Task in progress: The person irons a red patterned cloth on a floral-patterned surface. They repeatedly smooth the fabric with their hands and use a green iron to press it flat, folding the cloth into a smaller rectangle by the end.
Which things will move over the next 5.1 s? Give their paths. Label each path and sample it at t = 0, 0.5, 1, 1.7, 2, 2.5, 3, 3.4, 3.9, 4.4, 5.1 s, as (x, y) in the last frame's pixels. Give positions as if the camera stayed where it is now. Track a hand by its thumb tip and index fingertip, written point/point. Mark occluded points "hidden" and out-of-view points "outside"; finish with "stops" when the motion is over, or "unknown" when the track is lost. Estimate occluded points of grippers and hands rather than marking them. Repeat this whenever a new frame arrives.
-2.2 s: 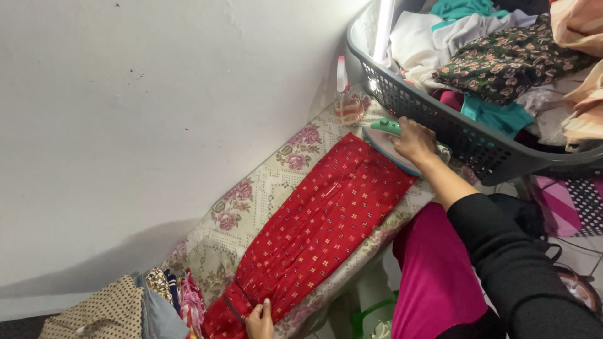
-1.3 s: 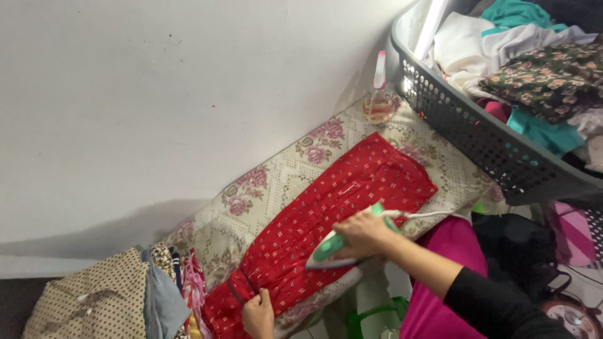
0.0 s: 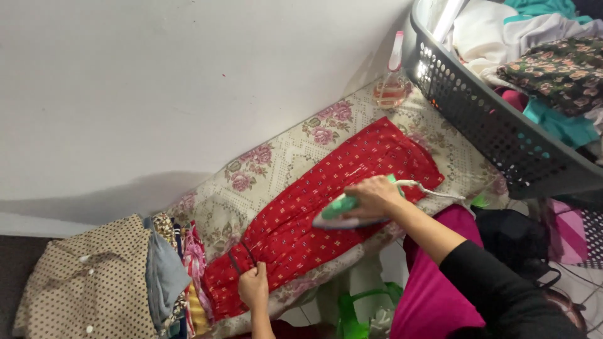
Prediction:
green and white iron: (356, 208) (308, 246) (367, 213) (301, 212) (365, 165) (409, 147) (390, 208) (355, 214) (384, 186) (419, 163) (420, 166)
red patterned cloth: (316, 212) (323, 207) (319, 214) (326, 202) (327, 208) (333, 203) (333, 203) (333, 203) (333, 203) (322, 213) (341, 205)
left hand: (259, 261)/(259, 283) (235, 267)/(253, 272) (242, 262)/(261, 273) (241, 264)/(259, 274) (242, 264)/(260, 277) (281, 239)/(269, 238) (310, 228)/(295, 213) (271, 237)/(252, 230) (268, 237)/(253, 230) (261, 322)/(237, 311) (258, 262)/(245, 259)
right hand: (339, 214)/(353, 203) (285, 261)/(293, 237) (332, 205)/(357, 204) (267, 208)/(284, 200) (331, 144)/(349, 155) (385, 138)/(402, 125) (373, 221)/(386, 203) (320, 221)/(345, 215) (349, 174)/(371, 180) (399, 145)/(420, 145) (399, 146)/(420, 147)

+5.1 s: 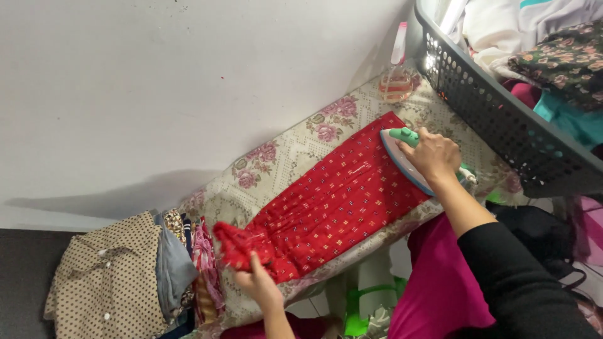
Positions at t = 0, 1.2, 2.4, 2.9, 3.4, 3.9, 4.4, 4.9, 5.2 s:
green and white iron: (419, 161) (315, 213) (317, 208) (426, 161) (352, 174) (426, 154) (453, 139) (458, 142) (458, 142)
red patterned cloth: (330, 202) (352, 187) (349, 188) (343, 192) (343, 192) (343, 192) (347, 189) (341, 201) (335, 208)
left hand: (255, 255)/(244, 252) (304, 259)/(277, 243) (282, 232)/(271, 221) (310, 219)/(296, 203) (310, 220)/(295, 203) (310, 220)/(293, 204) (281, 257)/(279, 263) (266, 268)/(256, 257) (272, 278)/(260, 274)
right hand: (397, 141)/(421, 142) (284, 216)/(300, 204) (277, 204)/(302, 200) (405, 139)/(429, 136) (316, 163)/(339, 161) (405, 135)/(430, 137) (442, 139)/(427, 105) (335, 231)/(320, 228) (330, 197)/(323, 185)

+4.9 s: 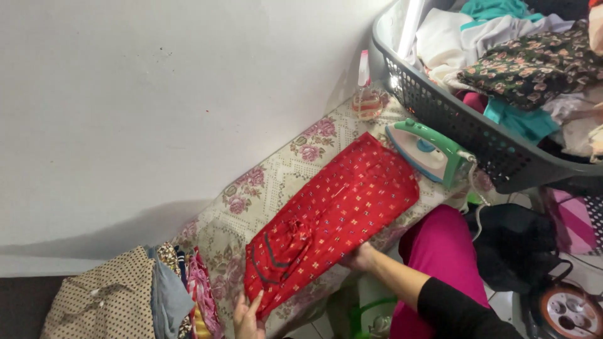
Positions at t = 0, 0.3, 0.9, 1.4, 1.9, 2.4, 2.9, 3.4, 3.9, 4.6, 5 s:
green and white iron: (427, 151) (427, 151) (427, 151) (427, 151) (427, 151) (428, 147) (307, 245) (276, 258) (301, 200) (295, 201) (282, 243)
red patterned cloth: (330, 217) (325, 225) (287, 260) (292, 260) (271, 216) (301, 219) stops
left hand: (262, 292)/(252, 282) (270, 302)/(257, 300) (267, 288)/(262, 281) (262, 281)/(257, 277) (315, 226)/(307, 210) (294, 286)/(292, 277) (249, 295)/(251, 288) (250, 289)/(256, 278) (256, 287)/(258, 268) (257, 285)/(261, 270) (251, 290)/(258, 281)
right hand: (327, 247)/(312, 246) (318, 214)/(311, 203) (283, 263)/(276, 238) (327, 249)/(323, 228) (362, 211)/(361, 199) (411, 139)/(428, 118) (287, 245)/(303, 231) (251, 266)/(265, 242) (271, 195)/(290, 173) (269, 195)/(290, 191) (254, 247)/(268, 223)

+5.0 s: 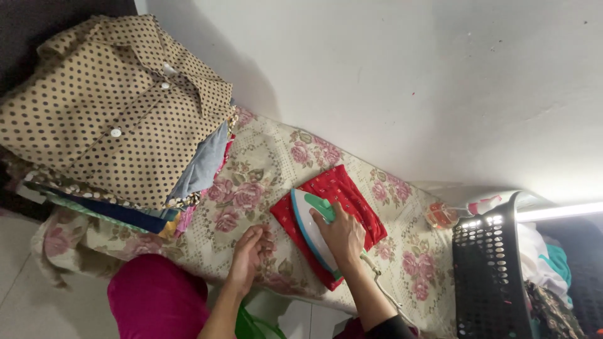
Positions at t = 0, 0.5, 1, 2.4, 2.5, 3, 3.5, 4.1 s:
green and white iron: (324, 231) (312, 229) (313, 228) (312, 215) (312, 215) (310, 227) (365, 251) (388, 251)
left hand: (259, 229)/(269, 229) (257, 230)/(268, 230) (258, 231)/(269, 229) (258, 230)/(269, 230) (257, 230)/(269, 230) (259, 230)/(269, 230) (311, 266)/(314, 240) (319, 276)/(324, 253)
right hand: (312, 209)/(332, 205) (301, 212)/(323, 211) (301, 211)/(324, 212) (299, 194)/(318, 196) (297, 195)/(316, 195) (295, 209)/(315, 209) (360, 235)/(375, 233) (359, 189)/(356, 183)

